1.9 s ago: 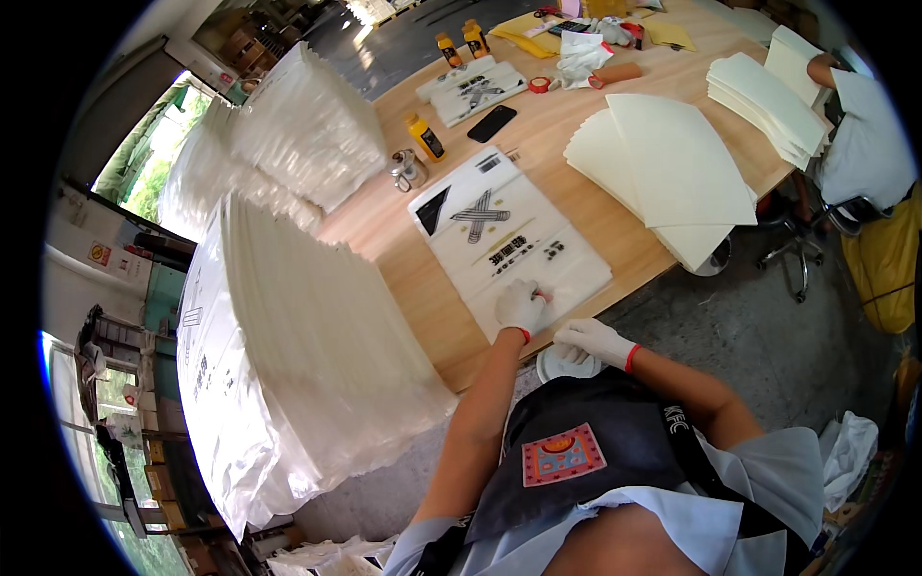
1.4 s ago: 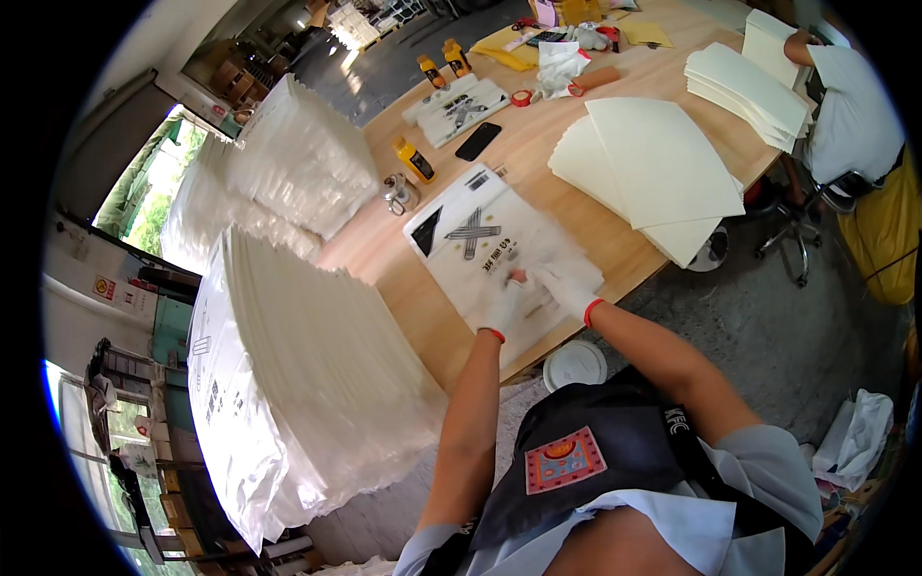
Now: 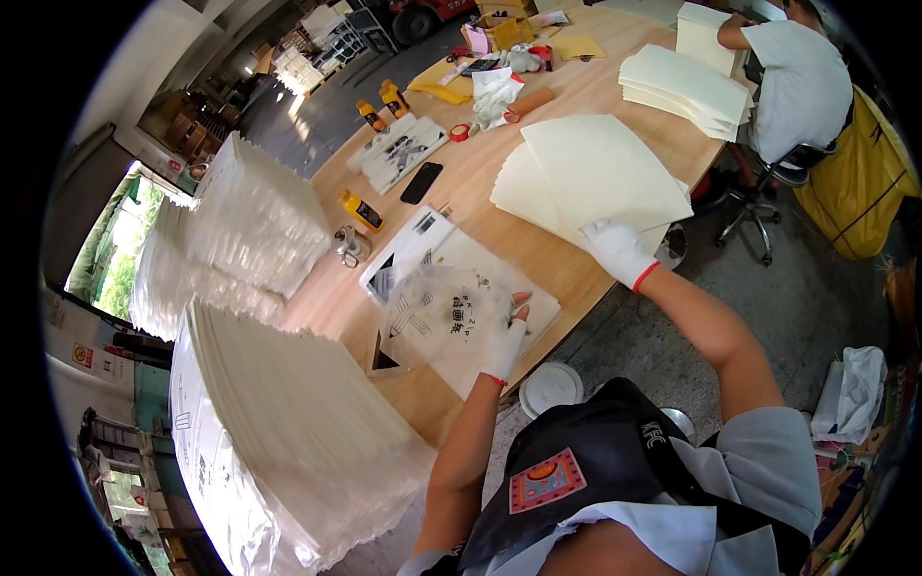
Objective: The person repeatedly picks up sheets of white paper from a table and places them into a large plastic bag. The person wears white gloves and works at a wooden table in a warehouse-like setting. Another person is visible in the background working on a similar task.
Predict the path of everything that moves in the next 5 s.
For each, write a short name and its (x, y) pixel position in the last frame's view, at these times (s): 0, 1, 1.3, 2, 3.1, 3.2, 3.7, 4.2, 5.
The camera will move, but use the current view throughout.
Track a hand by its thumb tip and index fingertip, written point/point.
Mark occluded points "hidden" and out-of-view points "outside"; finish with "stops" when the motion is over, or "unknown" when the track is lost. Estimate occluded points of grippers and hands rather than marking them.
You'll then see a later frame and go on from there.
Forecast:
printed clear plastic bag: (447, 314) (470, 343) (409, 350) (448, 310) (489, 346) (499, 355) (437, 359) (203, 463) (208, 464)
bundle of cream paper sheets: (605, 180) (573, 277) (486, 338) (465, 318) (479, 336) (486, 342) (426, 350) (193, 444) (204, 448)
printed clear plastic bag: (432, 259) (432, 259) (432, 259) (432, 259) (432, 259) (432, 259) (432, 259) (432, 259) (434, 317)
left hand: (527, 309)/(529, 294) (562, 342)/(539, 299) (405, 341)/(389, 300) (525, 335)/(525, 311) (505, 461)/(498, 460) (515, 481)/(508, 480) (463, 436)/(456, 435) outside/(202, 566) (502, 339)/(500, 339)
right hand: (591, 243)/(594, 235) (585, 302)/(586, 293) (573, 342)/(580, 331) (505, 348)/(498, 330) (621, 381)/(625, 379) (634, 391)/(643, 390) (533, 392)/(519, 397) (228, 440)/(263, 438) (564, 398)/(569, 406)

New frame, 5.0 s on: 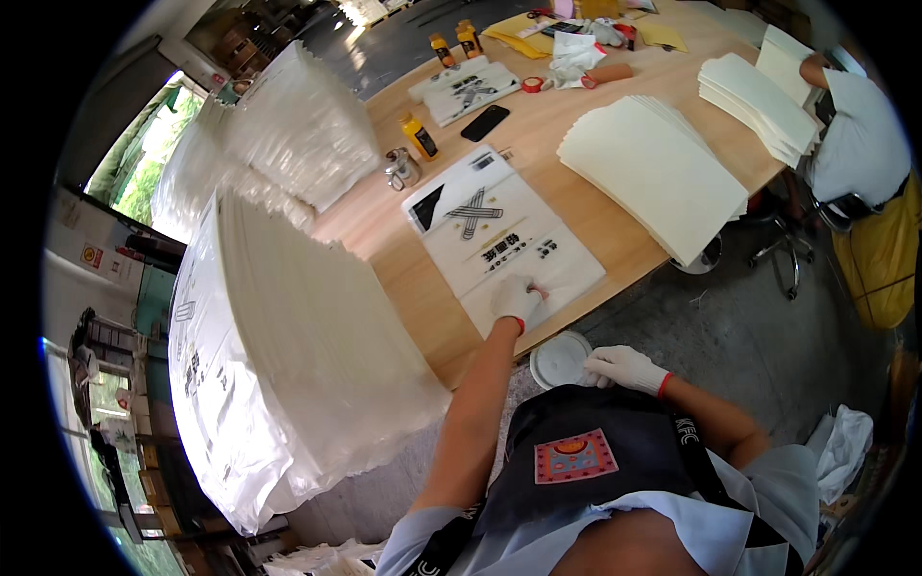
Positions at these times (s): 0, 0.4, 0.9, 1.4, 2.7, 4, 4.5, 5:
printed clear plastic bag: (498, 242) (508, 236) (511, 231) (573, 244) (526, 231) (498, 214) (534, 226) (522, 273)
bundle of cream paper sheets: (655, 176) (655, 176) (655, 176) (655, 176) (622, 258) (550, 277) (542, 243) (533, 288)
left hand: (537, 291)/(534, 291) (518, 272)/(516, 278) (494, 230)/(490, 215) (621, 307)/(633, 284) (576, 277)/(575, 260) (564, 301)/(571, 269) (609, 284)/(627, 259) (513, 367)/(511, 359)
right hand: (590, 363)/(591, 374) (563, 297)/(560, 311) (572, 280)/(575, 286) (569, 302)/(568, 293) (676, 284)/(661, 275) (577, 254)/(573, 253) (553, 291)/(552, 275) (621, 305)/(626, 299)

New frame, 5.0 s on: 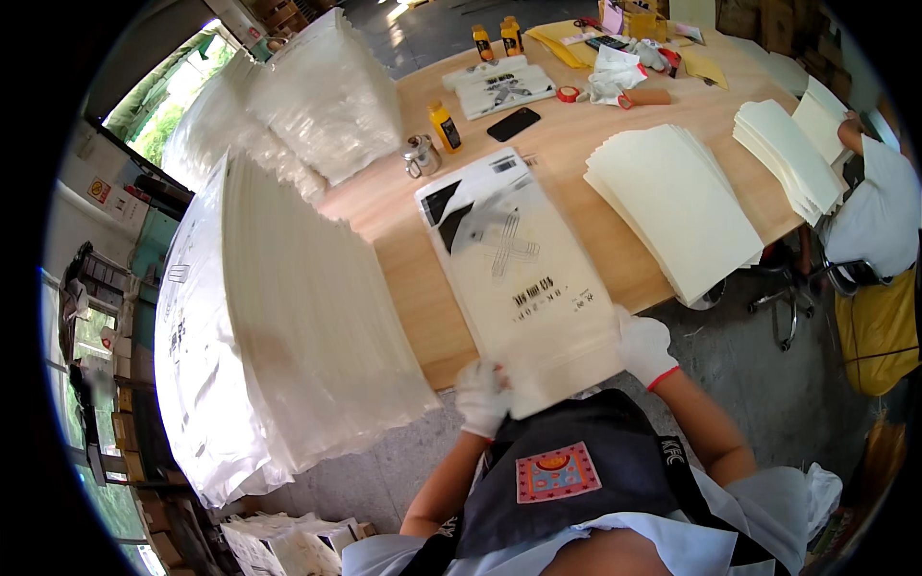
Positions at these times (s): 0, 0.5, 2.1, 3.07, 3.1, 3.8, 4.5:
printed clear plastic bag: (526, 288) (538, 307) (189, 325) stops
bundle of cream paper sheets: (533, 302) (536, 300) (190, 305) stops
printed clear plastic bag: (475, 180) (475, 180) (475, 180) (528, 246) (525, 246) (584, 249) (609, 261)
left hand: (500, 378)/(500, 369) (518, 409)/(506, 408) (458, 409)/(448, 396) (520, 262)/(519, 264) (515, 256)/(515, 257) (588, 300)/(595, 289) (597, 281)/(599, 276)
right hand: (617, 333)/(624, 328) (621, 380)/(624, 376) (464, 402)/(472, 404) (540, 278)/(539, 280) (537, 275)/(538, 276) (518, 271)/(521, 263) (690, 298)/(690, 283)

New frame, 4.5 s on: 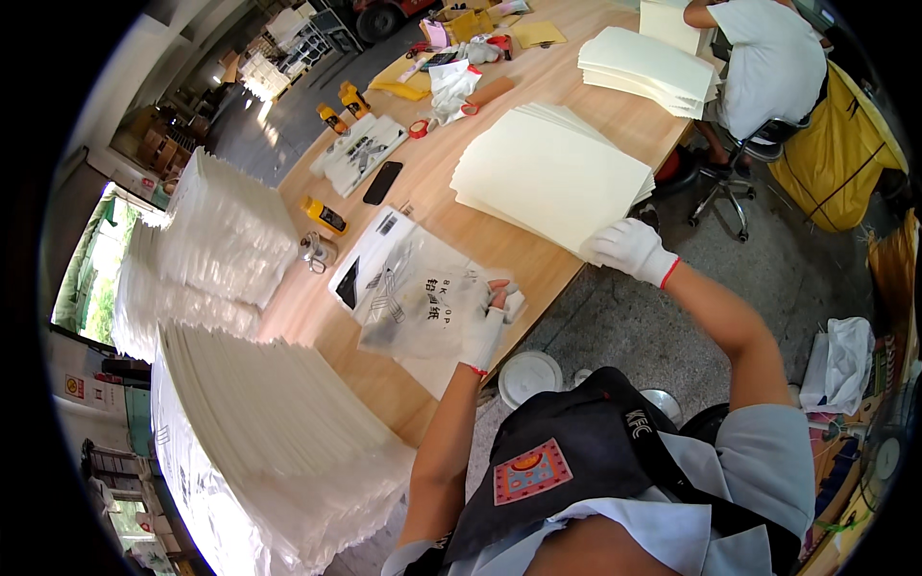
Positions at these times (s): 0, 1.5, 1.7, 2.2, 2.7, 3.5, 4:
printed clear plastic bag: (425, 300) (388, 309) (390, 287) (409, 315) (449, 355) (438, 349) (451, 339)
bundle of cream paper sheets: (552, 180) (501, 332) (475, 325) (453, 325) (469, 354) (436, 331) (448, 321)
left hand: (502, 290)/(504, 284) (498, 383)/(486, 355) (482, 358)/(487, 337) (491, 353)/(493, 337) (461, 439)/(458, 446) (455, 478)/(449, 480) (511, 433)/(514, 435)
right hand: (603, 257)/(594, 243) (515, 319)/(514, 323) (491, 311)/(485, 309) (508, 342)/(501, 325) (572, 367)/(578, 364) (500, 339)/(494, 340) (516, 316)/(510, 320)

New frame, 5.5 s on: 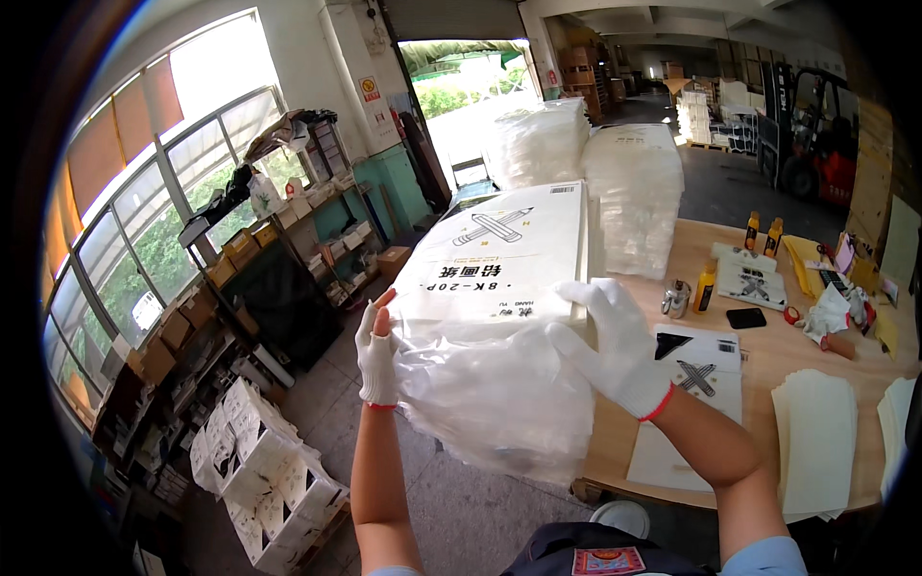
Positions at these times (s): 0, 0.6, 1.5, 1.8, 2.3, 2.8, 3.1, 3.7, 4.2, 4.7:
printed clear plastic bag: (490, 266) (446, 296) (612, 285) stops
bundle of cream paper sheets: (493, 252) (469, 276) (500, 264) stops
printed clear plastic bag: (694, 403) (694, 403) (695, 409) (695, 411) (720, 402) (739, 478) (731, 434) (747, 435) (727, 429) (708, 412)
bundle of cream paper sheets: (815, 439) (815, 439) (815, 439) (815, 439) (815, 439) (815, 439) (815, 439) (820, 457) (752, 495) (727, 454)
left hand: (383, 305)/(392, 290) (423, 371)/(409, 355) (678, 472)/(677, 465) (672, 458)/(671, 460) (708, 381)/(712, 370) (715, 565)/(733, 567) (701, 466)/(713, 459) (754, 469)/(758, 473) (718, 505)/(726, 486) (717, 389)/(725, 371)
right hand: (560, 327)/(567, 302) (526, 434)/(513, 418) (651, 539)/(647, 540) (667, 543)/(661, 544) (706, 457)/(710, 454) (687, 469)/(683, 472) (742, 508)/(742, 504) (772, 511)/(774, 514) (753, 514)/(751, 502) (748, 523)/(756, 521)

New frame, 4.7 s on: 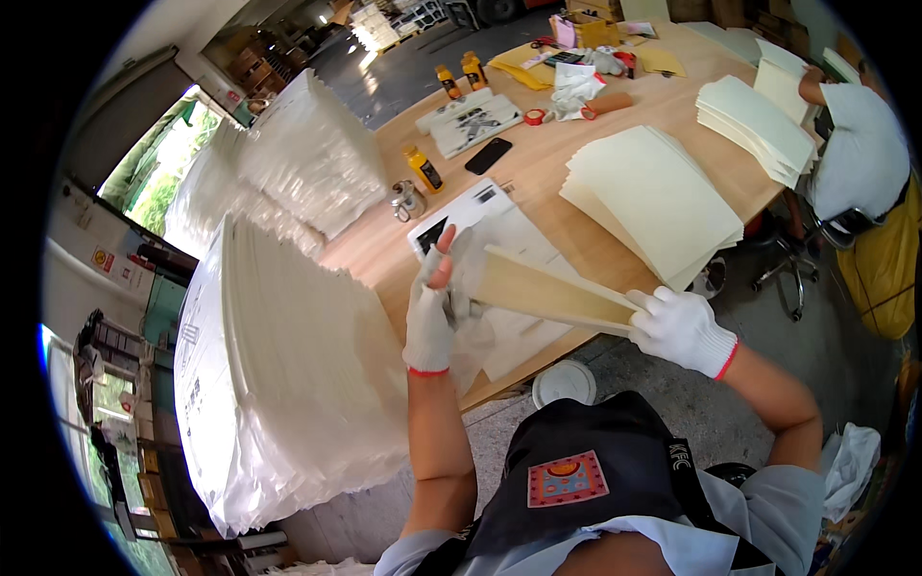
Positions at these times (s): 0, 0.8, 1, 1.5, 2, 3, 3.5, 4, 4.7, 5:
printed clear plastic bag: (468, 295) (427, 303) (443, 302) (497, 284) (522, 321) (500, 314) (534, 315) (485, 311) (215, 370) (215, 370)
bundle of cream paper sheets: (550, 294) (525, 318) (541, 334) (526, 305) (534, 342) (499, 301) (531, 302) (474, 297) (212, 353) (212, 353)
left hand: (459, 267)/(463, 238) (463, 322)/(463, 297) (547, 393)/(558, 392) (553, 340)/(560, 322) (495, 404)/(486, 406) (516, 409)/(525, 404) (492, 421)/(505, 426) (507, 410)/(496, 394) (295, 513)/(283, 509) (518, 389)/(514, 379)
right hand: (638, 331)/(645, 322) (587, 339)/(596, 331) (571, 327)/(570, 325) (558, 357)/(549, 335) (614, 361)/(620, 357) (548, 337)/(542, 334) (628, 393)/(627, 397) (557, 354)/(530, 358) (310, 354)/(346, 376) (523, 387)/(528, 402)

